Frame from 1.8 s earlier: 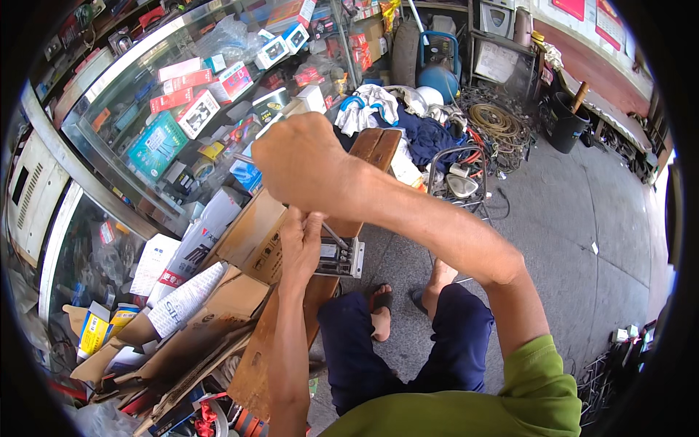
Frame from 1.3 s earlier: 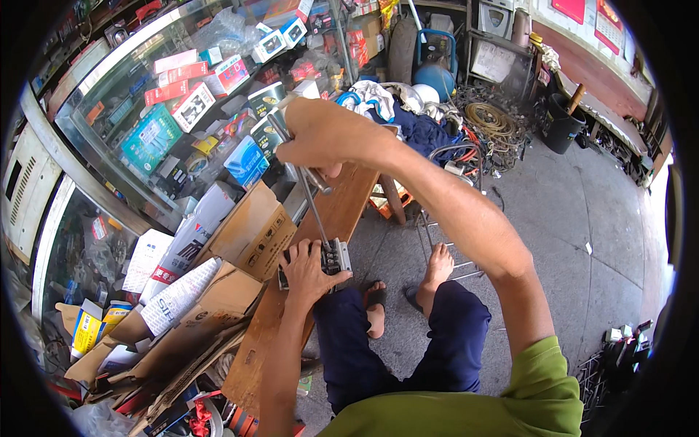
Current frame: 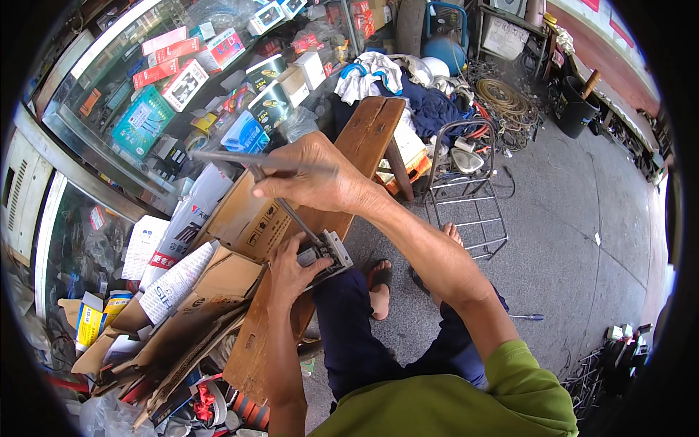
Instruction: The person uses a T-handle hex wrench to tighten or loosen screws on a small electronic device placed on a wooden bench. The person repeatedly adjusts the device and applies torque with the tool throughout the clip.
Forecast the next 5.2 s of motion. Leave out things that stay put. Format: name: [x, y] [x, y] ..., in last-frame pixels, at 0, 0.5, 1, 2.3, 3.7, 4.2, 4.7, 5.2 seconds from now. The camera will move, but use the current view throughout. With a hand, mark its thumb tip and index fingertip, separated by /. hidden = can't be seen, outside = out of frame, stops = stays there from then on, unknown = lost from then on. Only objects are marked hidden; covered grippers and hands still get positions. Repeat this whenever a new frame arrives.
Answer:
metal T-handle wrench: [275, 194] [253, 194] [259, 180] [249, 182] [257, 195] [255, 195] [253, 182] [254, 185]
small black and silver electronic device: [317, 260] [316, 259] [312, 257] [310, 256] [303, 265] stops
left hand: [332, 258]/[303, 233] [332, 263]/[302, 242] [327, 259]/[295, 241] [326, 254]/[293, 242] [247, 174]/[257, 165] [227, 169]/[247, 177] [239, 164]/[246, 166] [249, 178]/[263, 180]
right hand: [258, 197]/[266, 185] [246, 192]/[264, 183] [253, 192]/[268, 183] [261, 206]/[261, 201] [335, 257]/[317, 234] [332, 274]/[314, 234] [329, 277]/[311, 233] [326, 276]/[310, 232]

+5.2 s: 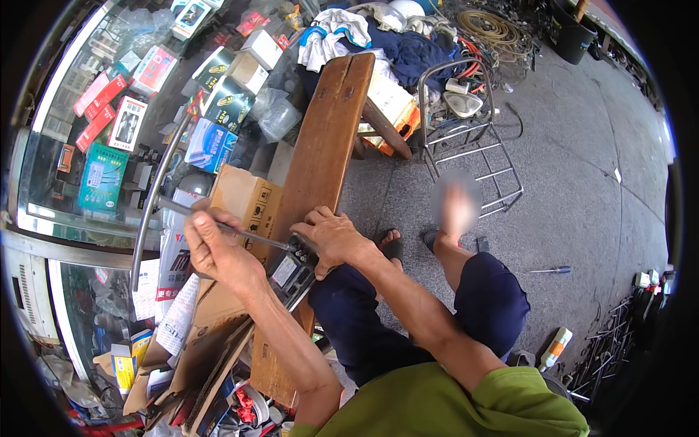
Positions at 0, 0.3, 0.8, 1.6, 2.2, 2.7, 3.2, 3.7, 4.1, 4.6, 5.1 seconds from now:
metal T-handle wrench: [203, 220] [209, 209] [234, 204] [223, 230] [241, 213] [227, 207] [233, 187] [240, 170] [244, 173] [178, 226] [223, 192]
left hand: [193, 216]/[212, 209] [242, 230]/[245, 213] [300, 239]/[294, 234] [296, 242]/[288, 237] [294, 241]/[290, 232] [273, 235]/[269, 220] [292, 228]/[293, 222] [299, 221]/[302, 221] [299, 223]/[305, 224] [206, 219]/[225, 216] [249, 209]/[266, 210]
right hand: [322, 274]/[296, 230] [254, 241]/[254, 219] [235, 237]/[243, 224] [237, 256]/[236, 250] [215, 227]/[229, 217] [207, 210]/[213, 194] [162, 193]/[171, 168] [184, 178]/[165, 199] [176, 160]/[150, 182] [147, 209]/[145, 200] [171, 181]/[169, 168]

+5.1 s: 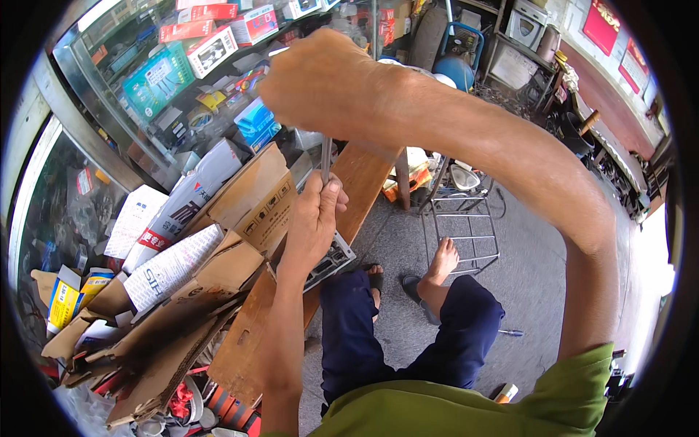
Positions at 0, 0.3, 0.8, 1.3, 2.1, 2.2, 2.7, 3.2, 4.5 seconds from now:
metal T-handle wrench: [327, 153] [323, 157] [289, 186] [296, 209] [289, 162] [291, 160] [271, 156] [268, 177] [259, 175]
small black and silver electronic device: [317, 259] [317, 259] [317, 259] [307, 255] [306, 259] [307, 259] [335, 254] [335, 254] [308, 257]
left hand: [334, 179]/[339, 188] [333, 185]/[337, 194] [315, 200]/[321, 209] [326, 247]/[314, 230] [316, 242]/[313, 231] [316, 240]/[313, 230] [288, 199]/[284, 198] [281, 194]/[284, 198] [300, 242]/[296, 236]
right hand: [296, 115]/[296, 104] [312, 115]/[294, 112] [287, 164]/[265, 138] [258, 175]/[255, 161] [265, 151]/[260, 129] [267, 156]/[257, 130] [280, 204]/[265, 183] [283, 185]/[279, 174] [261, 186]/[268, 187]

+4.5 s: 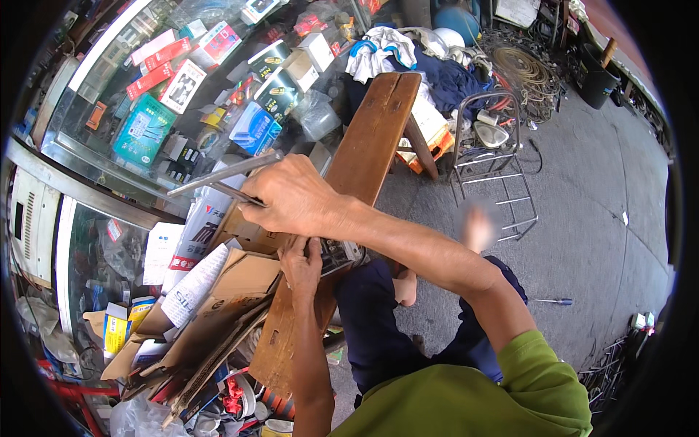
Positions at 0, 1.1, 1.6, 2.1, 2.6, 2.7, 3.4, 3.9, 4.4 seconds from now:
metal T-handle wrench: [240, 196] [229, 188] [263, 186] [259, 194] [253, 188] [261, 186] [260, 190] [247, 189] [257, 192]
left hand: [315, 239]/[310, 234] [329, 228]/[326, 225] [333, 225]/[330, 222] [333, 225]/[330, 223] [333, 228]/[329, 226] [333, 228]/[329, 226] [333, 226]/[329, 222] stops
right hand: [243, 205]/[253, 204] [238, 186]/[210, 167] [239, 157]/[235, 147] [215, 161]/[233, 158] [247, 179]/[239, 163] [246, 185]/[244, 175] [201, 144]/[211, 131] [219, 184]/[215, 161] [217, 173]/[229, 159]

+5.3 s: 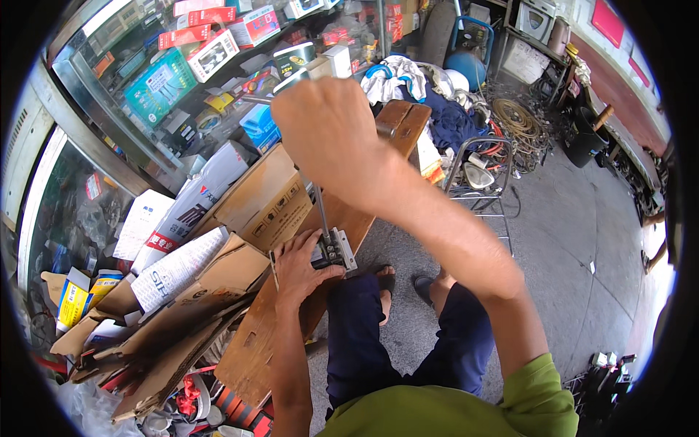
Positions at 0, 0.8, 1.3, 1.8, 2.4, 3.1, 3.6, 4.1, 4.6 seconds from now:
metal T-handle wrench: [316, 186] [259, 183] [267, 178] [279, 170] [273, 170] [262, 188] [262, 188] [284, 186] [264, 175]
small black and silver electronic device: [315, 258] [342, 253] [323, 263] [314, 261] [313, 263] [307, 270] [316, 263] stops
left hand: [347, 272]/[317, 234] [336, 232]/[330, 228] [324, 230]/[310, 226] [326, 232]/[322, 231] [321, 239]/[313, 231] [315, 243]/[312, 235] [309, 232]/[304, 222] [276, 147]/[232, 129] [252, 149]/[265, 117]
right hand: [283, 120]/[287, 120] [210, 148]/[216, 142] [235, 141]/[248, 130] [282, 163]/[287, 144] [237, 149]/[230, 146] [248, 162]/[247, 128] [255, 171]/[242, 144] [270, 174]/[254, 135] [321, 244]/[317, 234]

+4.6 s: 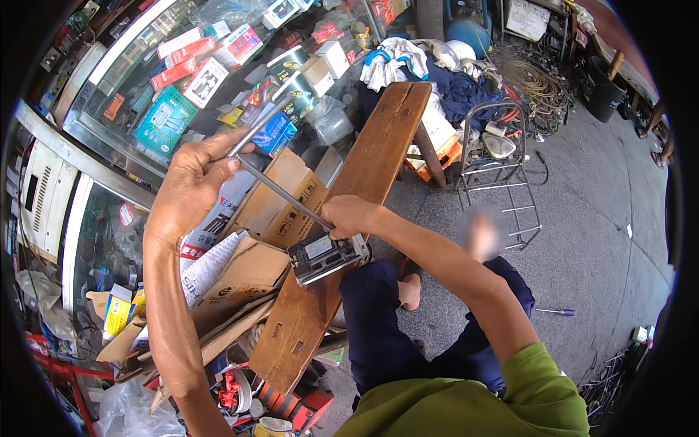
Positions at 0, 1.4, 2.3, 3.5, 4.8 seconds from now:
metal T-handle wrench: [264, 180] [257, 184] [260, 171] [269, 173] [303, 115]
left hand: [236, 163]/[244, 133] [213, 160]/[240, 157] [260, 137]/[232, 149] [236, 154]/[263, 145] [332, 251]/[334, 238]
right hand: [335, 235]/[332, 226] [325, 236]/[317, 225] [312, 224]/[315, 219] [316, 231]/[325, 228] [251, 89]/[258, 97]

